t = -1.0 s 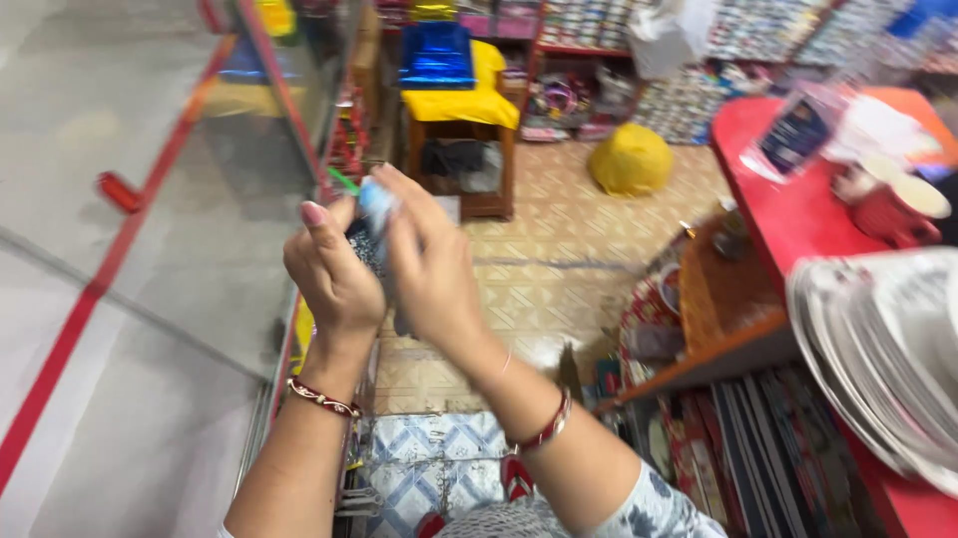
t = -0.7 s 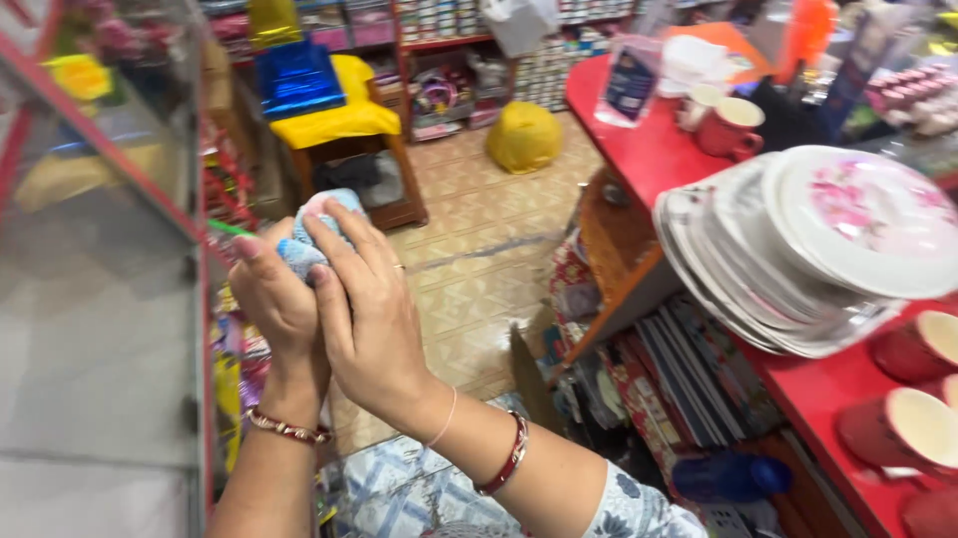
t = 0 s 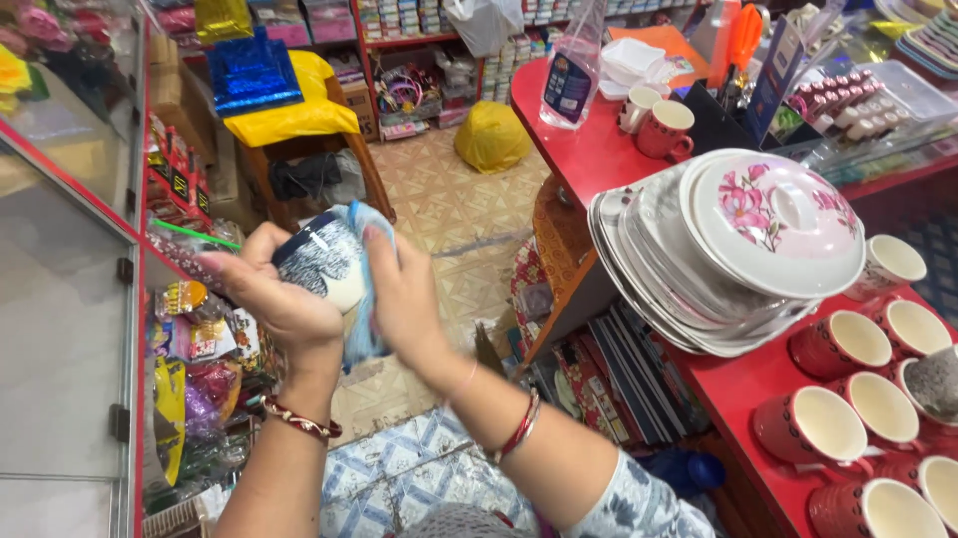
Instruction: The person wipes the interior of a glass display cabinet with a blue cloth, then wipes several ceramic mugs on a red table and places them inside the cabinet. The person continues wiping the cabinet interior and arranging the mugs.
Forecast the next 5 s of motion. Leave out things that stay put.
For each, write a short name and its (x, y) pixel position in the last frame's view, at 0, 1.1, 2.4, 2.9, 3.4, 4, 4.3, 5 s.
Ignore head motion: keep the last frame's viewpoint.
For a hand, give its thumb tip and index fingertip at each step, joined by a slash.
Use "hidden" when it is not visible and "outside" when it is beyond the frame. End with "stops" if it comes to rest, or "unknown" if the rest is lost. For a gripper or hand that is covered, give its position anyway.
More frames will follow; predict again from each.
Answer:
white mug with dark blue pattern: (320, 266) (258, 271) (261, 187) (275, 235) (277, 269) (267, 288) (235, 278) (256, 326)
light blue cloth: (365, 276) (362, 258) (354, 218) (349, 247) (333, 271) (315, 271) (305, 271) (308, 353)
left hand: (208, 258)/(295, 266) (228, 262)/(248, 240) (223, 158)/(240, 161) (242, 199)/(264, 207) (232, 230)/(261, 236) (218, 253)/(251, 254) (177, 239)/(210, 236) (228, 295)/(265, 280)
right hand: (367, 238)/(347, 239) (387, 210)/(405, 207) (234, 192)/(257, 212) (250, 255)/(270, 262) (249, 305)/(262, 288) (262, 273)/(261, 302) (210, 330)/(227, 286) (261, 245)/(261, 294)

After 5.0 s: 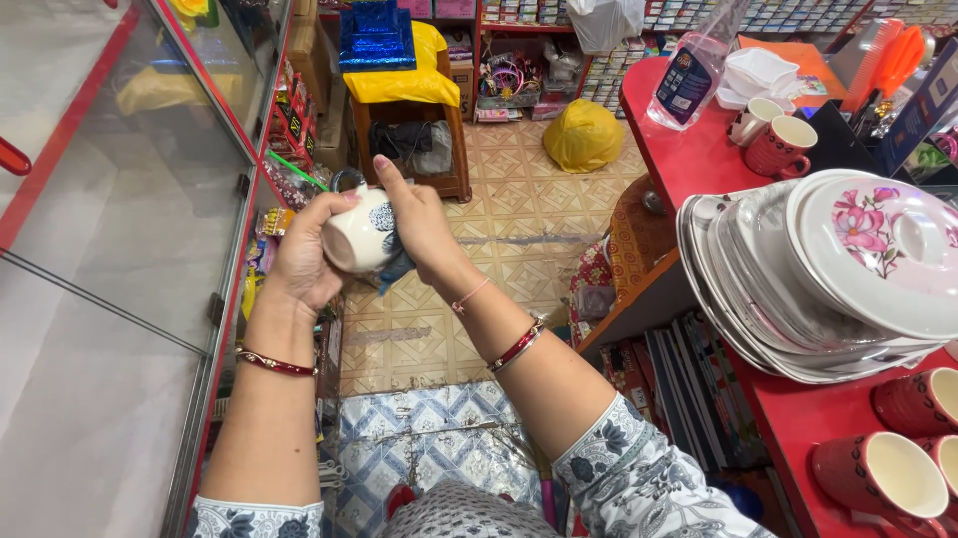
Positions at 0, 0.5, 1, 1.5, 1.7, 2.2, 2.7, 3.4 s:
white mug with dark blue pattern: (361, 232) (348, 227) (359, 218) (370, 212) (357, 213) (326, 215) (294, 217) (44, 251)
light blue cloth: (395, 269) (378, 169) (360, 159) (395, 185) (356, 155) (335, 165) (353, 255) (122, 320)
left hand: (347, 197)/(376, 195) (296, 171)/(330, 180) (329, 177)/(338, 207) (333, 176)/(341, 194) (338, 184)/(350, 182) (308, 189)/(328, 187) (215, 207)/(261, 212) outside/(3, 214)
right hand: (381, 161)/(367, 208) (407, 157)/(396, 168) (373, 158)/(361, 137) (405, 151)/(380, 139) (363, 199)/(351, 164) (351, 200)/(341, 169) (348, 189)/(311, 204) (60, 298)/(80, 208)

